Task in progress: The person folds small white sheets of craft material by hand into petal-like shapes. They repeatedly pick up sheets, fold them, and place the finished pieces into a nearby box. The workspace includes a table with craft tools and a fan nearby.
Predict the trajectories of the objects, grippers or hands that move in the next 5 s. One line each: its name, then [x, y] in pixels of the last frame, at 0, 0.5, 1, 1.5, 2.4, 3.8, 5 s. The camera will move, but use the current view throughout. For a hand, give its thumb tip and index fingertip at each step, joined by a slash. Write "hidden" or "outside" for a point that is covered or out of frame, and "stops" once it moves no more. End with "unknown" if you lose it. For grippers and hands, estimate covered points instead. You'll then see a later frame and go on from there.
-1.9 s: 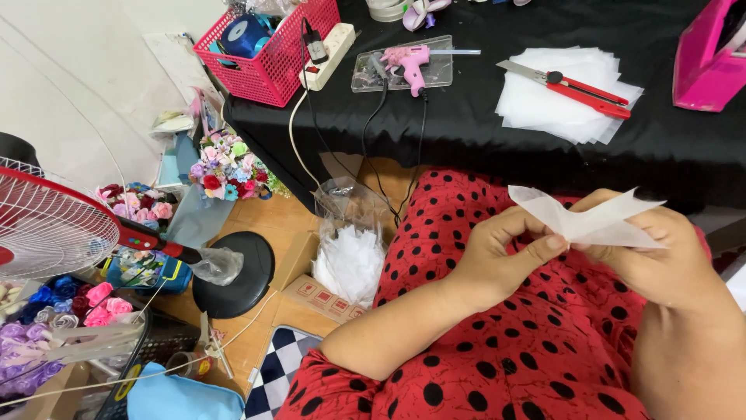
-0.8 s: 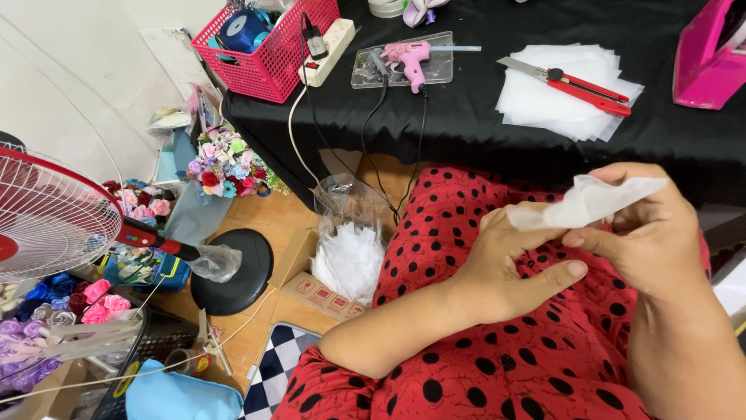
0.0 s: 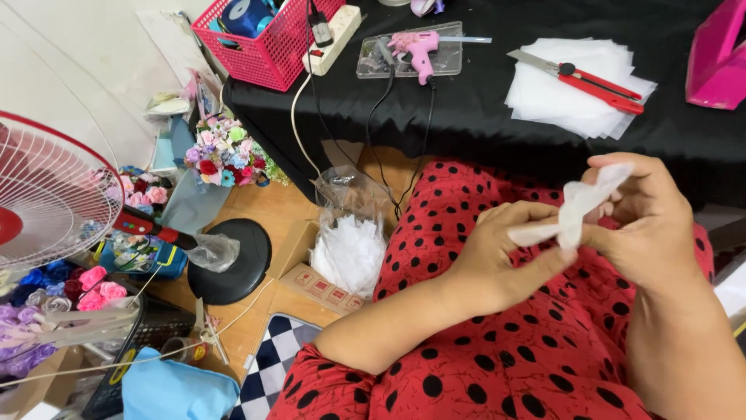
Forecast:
folded white sheet petal: [575, 210] [427, 189] hidden hidden hidden hidden hidden
thin white craft sheet: hidden hidden hidden hidden [569, 70] [489, 230] [506, 203]
left hand: [569, 258]/[577, 226] [404, 200]/[406, 198] [354, 230]/[334, 236] [419, 223]/[394, 207] [444, 229]/[429, 205] [412, 179]/[513, 185] [490, 210]/[501, 175]
right hand: [560, 223]/[597, 167] [463, 230]/[473, 161] [506, 172]/[516, 135] [566, 121]/[576, 102] [586, 66]/[594, 84] [497, 217]/[491, 196] [519, 201]/[532, 164]

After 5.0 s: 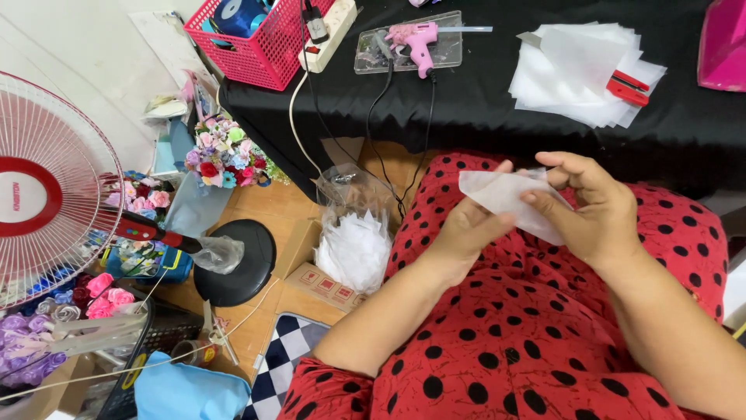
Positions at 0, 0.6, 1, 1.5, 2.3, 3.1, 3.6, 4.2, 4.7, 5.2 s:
thin white craft sheet: [515, 199] [496, 177] [505, 175] [510, 179] [507, 185] [529, 188] [535, 194] [529, 204] [538, 197] [529, 185]
left hand: [500, 209]/[509, 171] [485, 187]/[489, 180] [494, 180]/[499, 175] [503, 183]/[506, 176] [507, 184]/[498, 180] [518, 208]/[509, 188] [525, 210]/[516, 197] [517, 206]/[517, 206] [529, 215]/[528, 203] [518, 209]/[513, 201]
right hand: [529, 197]/[542, 158] [582, 172]/[581, 151] [510, 204]/[518, 178] [514, 199]/[520, 188] [515, 204]/[527, 201] [531, 206]/[544, 186] [535, 206]/[539, 193] [532, 206]/[535, 208] [538, 206]/[549, 212] [532, 211]/[533, 207]

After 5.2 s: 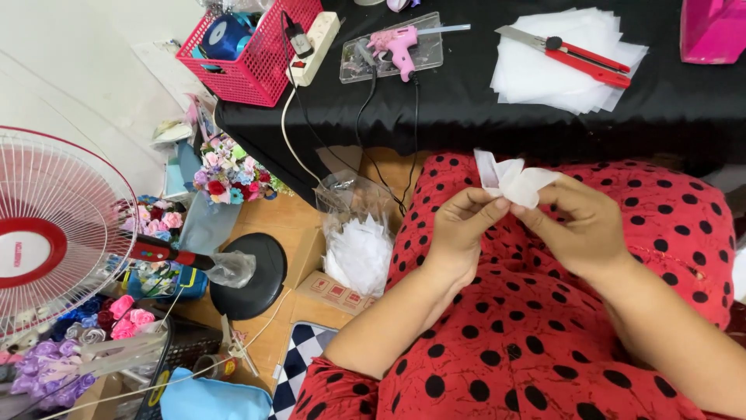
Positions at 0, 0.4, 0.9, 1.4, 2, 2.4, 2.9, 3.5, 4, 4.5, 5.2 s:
thin white craft sheet: [513, 181] [530, 191] [538, 209] [488, 180] [500, 176] [504, 191] [496, 213] [479, 187] [492, 194] [476, 182] [474, 182]
left hand: [504, 206]/[499, 198] [516, 214]/[511, 209] [523, 230]/[524, 226] [500, 204]/[503, 198] [505, 206]/[501, 202] [525, 214]/[524, 192] [517, 232]/[512, 218] [505, 206]/[500, 192] [511, 222]/[504, 203] [509, 198]/[498, 200] [505, 195]/[496, 194]
right hand: [517, 207]/[519, 203] [521, 219]/[518, 192] [524, 235]/[524, 209] [506, 215]/[515, 201] [518, 199]/[517, 200] [529, 207]/[530, 203] [523, 223]/[515, 221] [508, 210]/[515, 204] [516, 225]/[515, 234] [504, 211]/[508, 200] [502, 224]/[510, 205]

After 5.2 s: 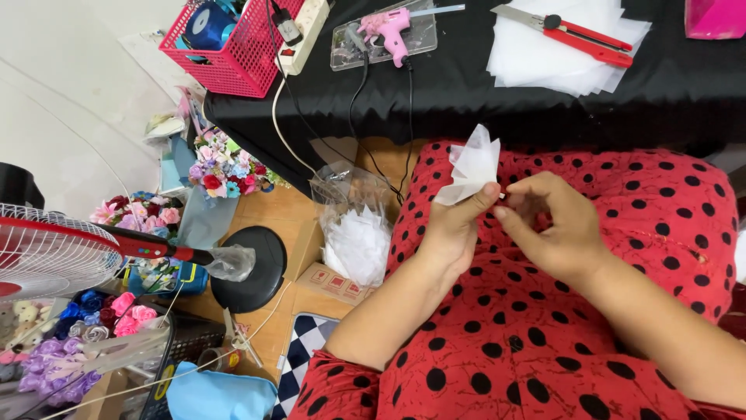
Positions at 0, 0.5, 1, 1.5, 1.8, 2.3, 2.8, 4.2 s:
thin white craft sheet: [472, 168] [477, 170] [491, 181] [497, 187] [477, 170] [480, 172] [488, 194] [493, 213]
left hand: [504, 181]/[494, 180] [508, 188]/[500, 188] [510, 206]/[509, 196] [511, 211]/[511, 196] [500, 195]/[494, 177] [501, 196]/[498, 183] [510, 214]/[512, 200] [515, 227]/[514, 217]
right hand: [501, 211]/[510, 191] [510, 200]/[508, 203] [516, 208]/[512, 211] [515, 214]/[512, 215] [513, 202]/[516, 195] [512, 198]/[514, 193] [523, 204]/[524, 215] [518, 224]/[521, 229]

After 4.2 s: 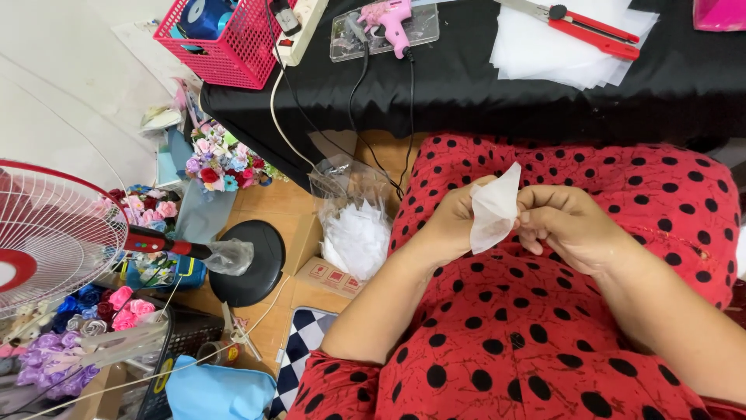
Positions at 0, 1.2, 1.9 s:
thin white craft sheet: [494, 209] [481, 169] [484, 170]
left hand: [516, 223]/[516, 213] [505, 181]/[502, 174] [509, 185]/[505, 175]
right hand: [519, 220]/[522, 225] outside outside

